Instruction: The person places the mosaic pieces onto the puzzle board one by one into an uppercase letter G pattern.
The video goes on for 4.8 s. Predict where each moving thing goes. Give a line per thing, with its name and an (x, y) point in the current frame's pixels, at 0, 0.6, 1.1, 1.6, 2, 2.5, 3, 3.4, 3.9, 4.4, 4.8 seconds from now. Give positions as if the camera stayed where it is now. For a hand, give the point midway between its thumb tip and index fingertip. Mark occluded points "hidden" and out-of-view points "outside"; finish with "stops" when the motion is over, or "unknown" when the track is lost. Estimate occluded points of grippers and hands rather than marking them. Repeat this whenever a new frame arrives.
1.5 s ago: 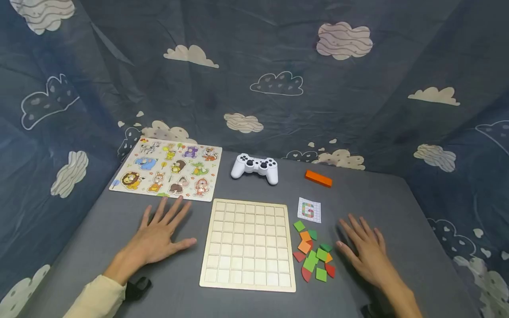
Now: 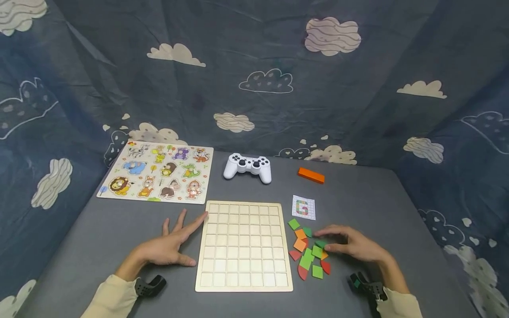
dark green quarter-circle tile: (321, 244) (320, 243) (322, 243) (327, 240) (324, 236) (316, 232) (303, 227) (293, 224) (279, 221) (265, 218) (258, 218)
right hand: (325, 240) (324, 241) (325, 242) (330, 241) (329, 235) (323, 229) (310, 225) (300, 221) (285, 216) (271, 214) (263, 213)

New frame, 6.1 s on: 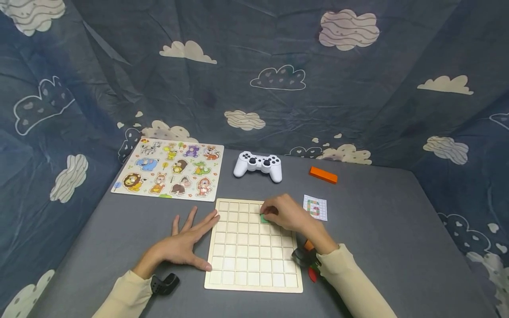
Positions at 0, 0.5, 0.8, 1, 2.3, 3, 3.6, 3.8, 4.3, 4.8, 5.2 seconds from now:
orange square tile: hidden hidden hidden hidden hidden (311, 246) (311, 246) (311, 246) (307, 243) (295, 234) (289, 231)
right hand: (269, 214) (268, 217) (268, 217) (269, 218) (306, 240) (313, 245) (313, 248) (313, 247) (310, 242) (300, 235) (293, 232)

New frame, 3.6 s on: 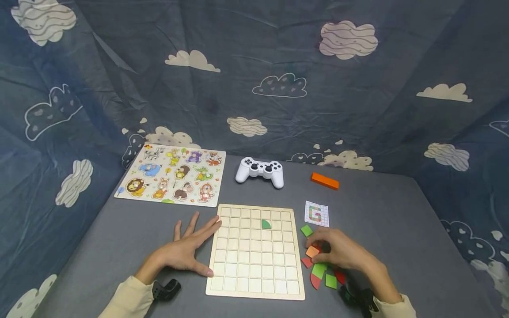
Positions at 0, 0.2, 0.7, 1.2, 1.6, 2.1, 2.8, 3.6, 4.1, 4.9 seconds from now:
orange square tile: (313, 252) (312, 251) (308, 248) (297, 239) (290, 236) (277, 233) (263, 223) (255, 223) stops
right hand: (315, 254) (315, 253) (311, 248) (302, 240) (295, 238) (282, 233) (269, 224) (260, 224) (261, 223) (271, 226)

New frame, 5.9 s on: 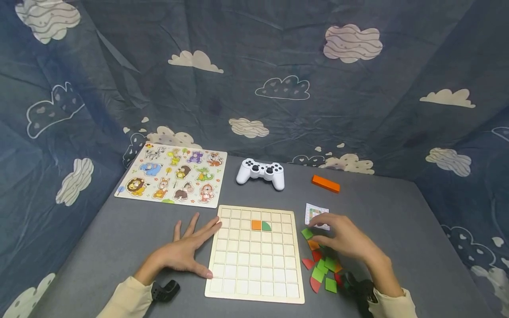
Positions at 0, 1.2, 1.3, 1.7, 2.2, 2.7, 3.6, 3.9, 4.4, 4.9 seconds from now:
light green square tile: (331, 263) (331, 263) (329, 261) (330, 262) (328, 260) (328, 255) (307, 238) (297, 233) (281, 226) (264, 223)
right hand: (317, 232) (333, 258) (332, 259) (331, 260) (330, 260) (331, 255) (311, 238) (301, 233) (286, 226) (269, 221)

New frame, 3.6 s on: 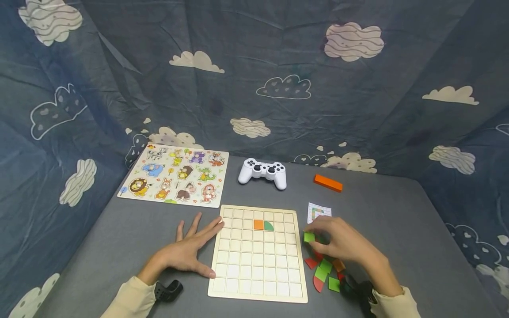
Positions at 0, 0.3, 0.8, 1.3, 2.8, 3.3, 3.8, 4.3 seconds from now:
light green square tile: (309, 238) (299, 232) (283, 225) (266, 222) (248, 224) stops
right hand: (313, 238) (304, 233) (288, 225) (271, 221) (254, 224) (253, 225) (255, 223) (273, 224)

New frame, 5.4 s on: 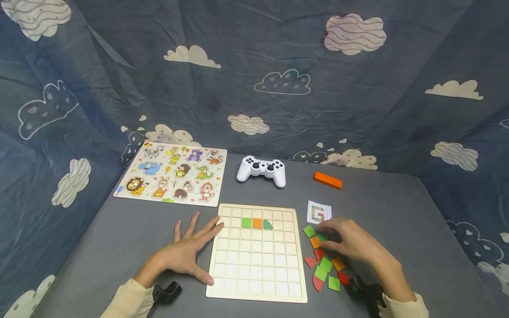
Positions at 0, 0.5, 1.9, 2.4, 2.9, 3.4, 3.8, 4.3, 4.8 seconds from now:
dark green quarter-circle tile: (323, 238) (323, 238) (328, 233) (316, 228) (294, 219) (273, 219) (254, 219) (237, 221) (235, 222)
right hand: (325, 237) (328, 239) (331, 234) (323, 229) (299, 218) (280, 216) (262, 216) (245, 217) (243, 218)

